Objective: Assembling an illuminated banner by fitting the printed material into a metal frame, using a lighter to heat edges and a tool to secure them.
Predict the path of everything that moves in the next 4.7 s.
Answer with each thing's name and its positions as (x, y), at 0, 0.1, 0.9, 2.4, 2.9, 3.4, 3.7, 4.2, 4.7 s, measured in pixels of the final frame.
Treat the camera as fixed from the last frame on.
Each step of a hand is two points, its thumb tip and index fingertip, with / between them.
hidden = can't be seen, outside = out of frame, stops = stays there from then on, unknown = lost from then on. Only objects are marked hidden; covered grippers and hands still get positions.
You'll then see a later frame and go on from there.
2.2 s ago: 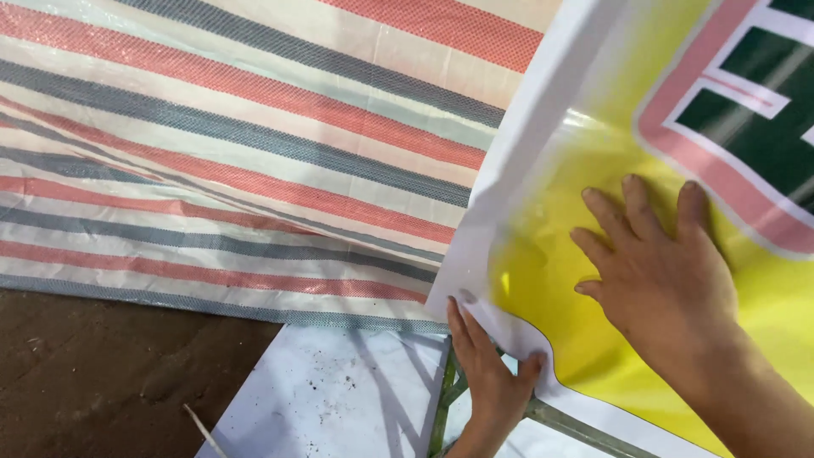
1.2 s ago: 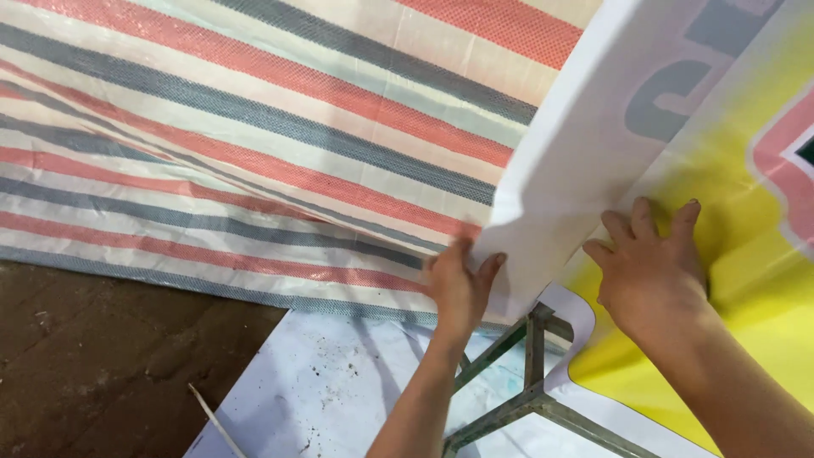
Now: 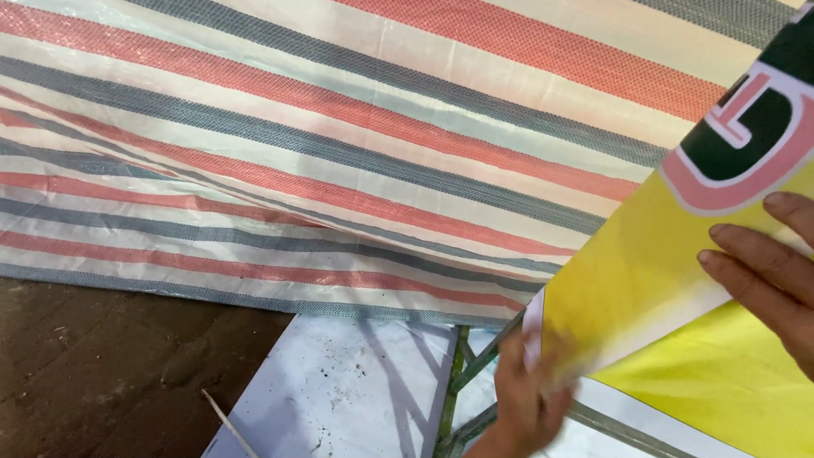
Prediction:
yellow printed banner with red lanterns: (680, 261) (674, 264) (717, 275) (667, 307) (751, 258) outside outside outside outside
left hand: (568, 371)/(562, 329) (593, 347)/(565, 300) (554, 340)/(536, 289) (525, 375)/(492, 347) unknown
right hand: (760, 278)/(713, 243) (765, 282)/(717, 240) (740, 290)/(697, 249) outside outside outside outside outside outside

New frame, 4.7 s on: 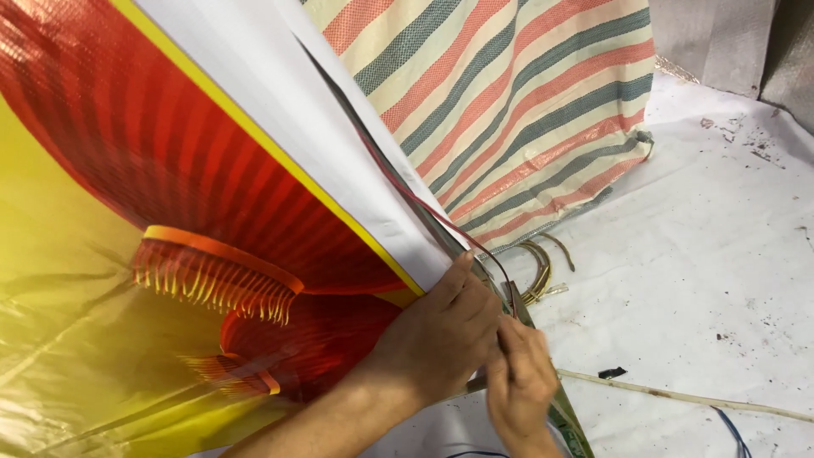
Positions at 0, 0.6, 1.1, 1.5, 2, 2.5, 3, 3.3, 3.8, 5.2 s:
yellow printed banner with red lanterns: (197, 229) (169, 243) (154, 252) (155, 247) (150, 243) (156, 248) (166, 248) (180, 247) (196, 245) (222, 269)
left hand: (486, 333)/(478, 312) (409, 271)/(430, 235) (438, 292)/(441, 258) (461, 338)/(475, 304) (398, 255)/(381, 170) (404, 281)/(401, 222) (399, 296)/(433, 244) (445, 304)/(469, 270) (470, 305)/(464, 303) (414, 397)/(441, 356)
right hand: (497, 344)/(501, 319) (490, 358)/(502, 323) (490, 356)/(499, 321) (491, 355)/(504, 322) (495, 355)/(506, 320) (497, 353)/(510, 318) (497, 353)/(510, 318) (513, 345)/(528, 316) (505, 345)/(500, 316) (518, 351)/(509, 356)

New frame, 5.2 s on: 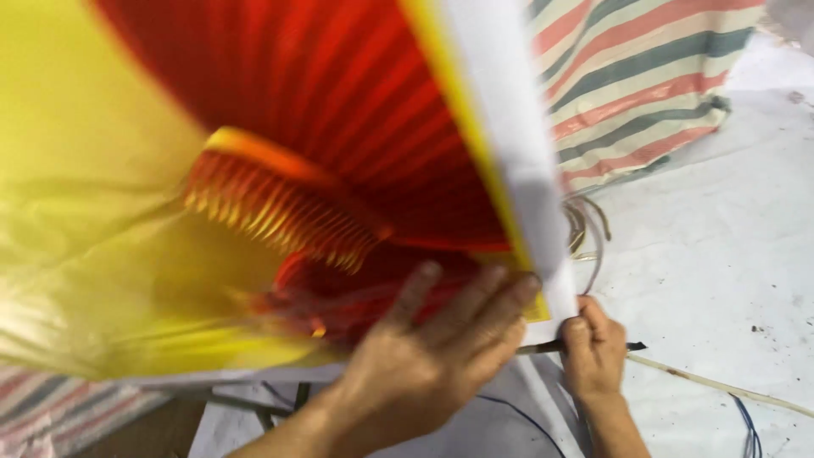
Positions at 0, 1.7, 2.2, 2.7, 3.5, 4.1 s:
yellow printed banner with red lanterns: (267, 191) (361, 213) (288, 248) (309, 355) (264, 238) (353, 241)
left hand: (489, 357)/(523, 318) (272, 381)/(249, 389) outside (529, 423)/(583, 379) (542, 425)/(619, 418) outside
right hand: (573, 315)/(558, 319) (655, 392)/(635, 410) (615, 383)/(603, 340) outside (604, 372)/(594, 371) (659, 345)/(666, 354)

